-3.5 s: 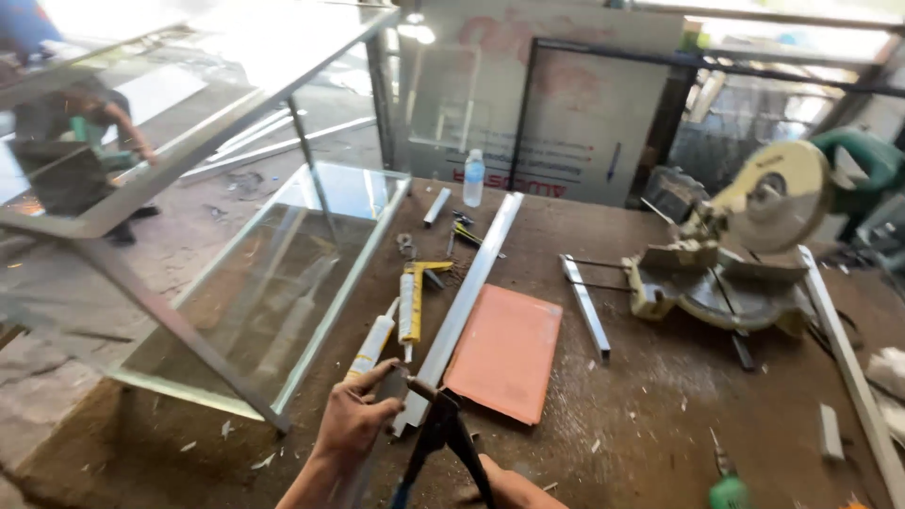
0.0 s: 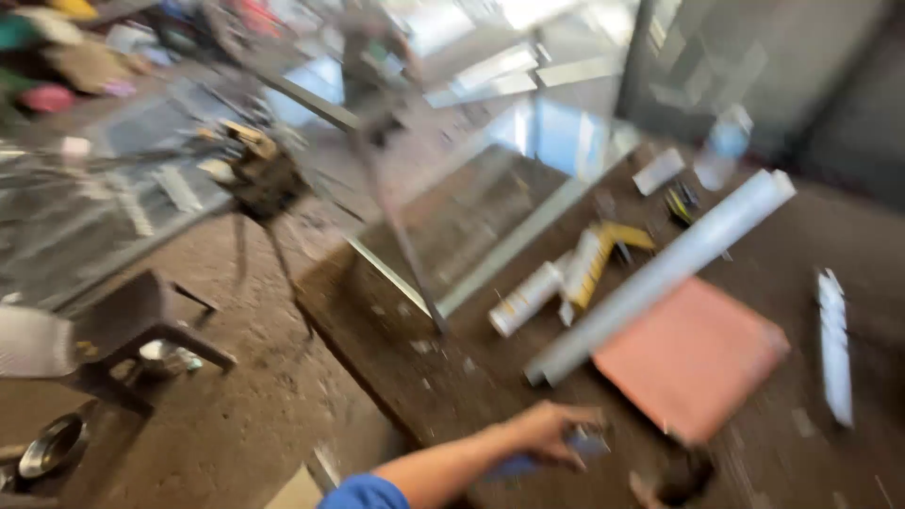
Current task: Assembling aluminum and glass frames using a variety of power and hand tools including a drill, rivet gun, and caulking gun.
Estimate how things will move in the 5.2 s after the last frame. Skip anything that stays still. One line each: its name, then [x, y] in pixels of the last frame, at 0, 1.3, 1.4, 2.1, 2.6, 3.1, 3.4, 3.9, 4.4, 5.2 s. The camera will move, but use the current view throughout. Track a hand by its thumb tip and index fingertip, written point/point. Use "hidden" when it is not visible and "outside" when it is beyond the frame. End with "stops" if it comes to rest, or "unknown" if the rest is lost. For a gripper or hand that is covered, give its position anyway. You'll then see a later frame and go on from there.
short aluminum tube: [544, 455] [543, 449] [542, 446] [539, 448] [527, 432] [517, 425] [518, 423] [523, 424] stops
green electric drill: outside outside outside outside outside outside outside [610, 488] [621, 484] [614, 496]
left hand: [578, 472]/[606, 423] outside outside outside outside/[606, 495] outside/[592, 500] outside/[595, 500] outside/[599, 508] stops
right hand: [654, 492]/[681, 502] outside outside outside outside outside outside outside outside outside

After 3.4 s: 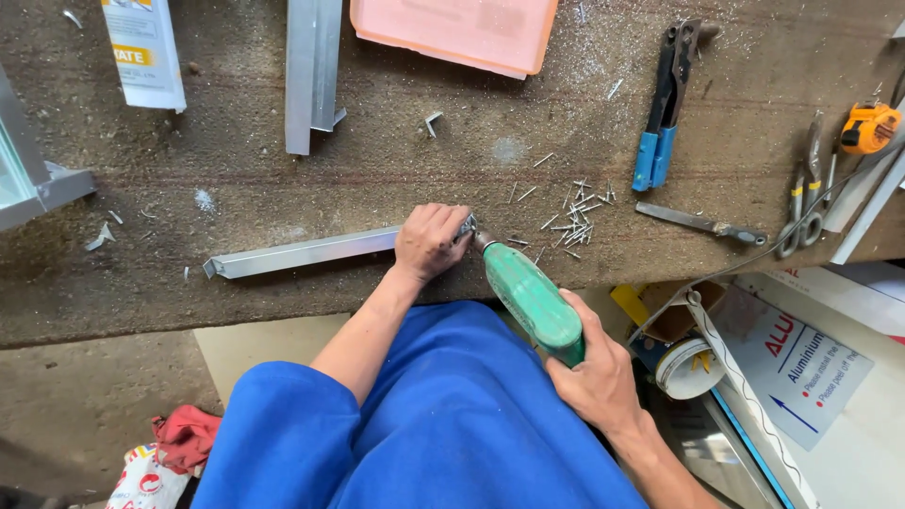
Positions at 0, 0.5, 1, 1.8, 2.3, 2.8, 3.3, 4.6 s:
blue-handled rivet gun: [666, 105] [666, 105] [666, 105] [666, 105] [666, 105] [666, 105] [666, 105] [485, 273]
short aluminum tube: [339, 246] [346, 238] [360, 234] [355, 236] [356, 240] [355, 250] [337, 243] [390, 290]
green electric drill: [530, 297] [503, 284] [508, 285] [507, 285] [505, 281] [576, 297] [760, 142] [753, 151]
left hand: [467, 227]/[466, 214] [473, 226]/[471, 210] [467, 223]/[472, 210] [469, 224]/[473, 213] [479, 222]/[475, 213] [469, 229]/[472, 214] [414, 226]/[429, 193] [536, 356]/[535, 312]
right hand: [549, 357]/[566, 294] [545, 363]/[531, 283] [554, 352]/[527, 285] [547, 361]/[527, 284] [546, 357]/[522, 277] [624, 358]/[616, 281] [746, 185]/[784, 173] [580, 210]/[578, 196]

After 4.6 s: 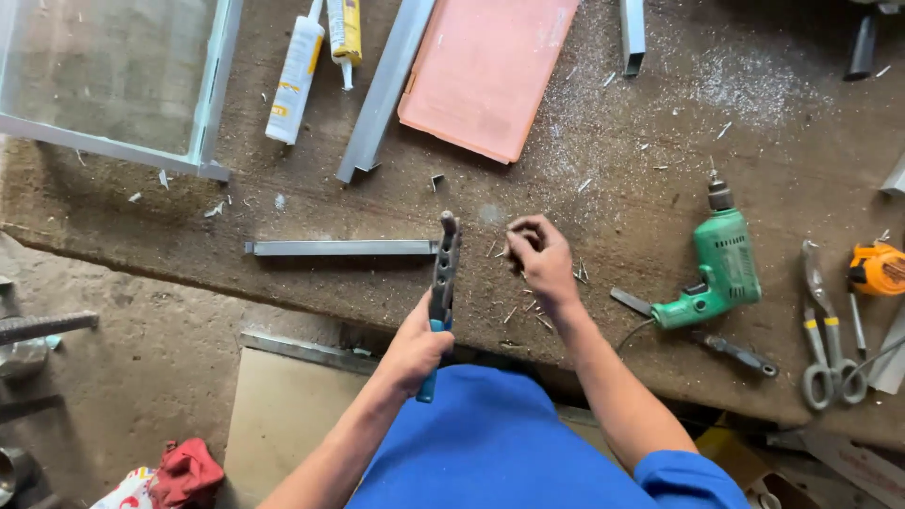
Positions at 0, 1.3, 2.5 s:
blue-handled rivet gun: [441, 300] [483, 287] [464, 276]
short aluminum tube: [344, 247] [344, 247] [8, 333]
blind rivet: [516, 239] [483, 197] [264, 187]
left hand: [444, 354]/[453, 314] [477, 361]/[483, 326] [193, 221]/[125, 134]
right hand: [507, 241]/[508, 232] [490, 322]/[499, 274] [309, 422]/[336, 267]

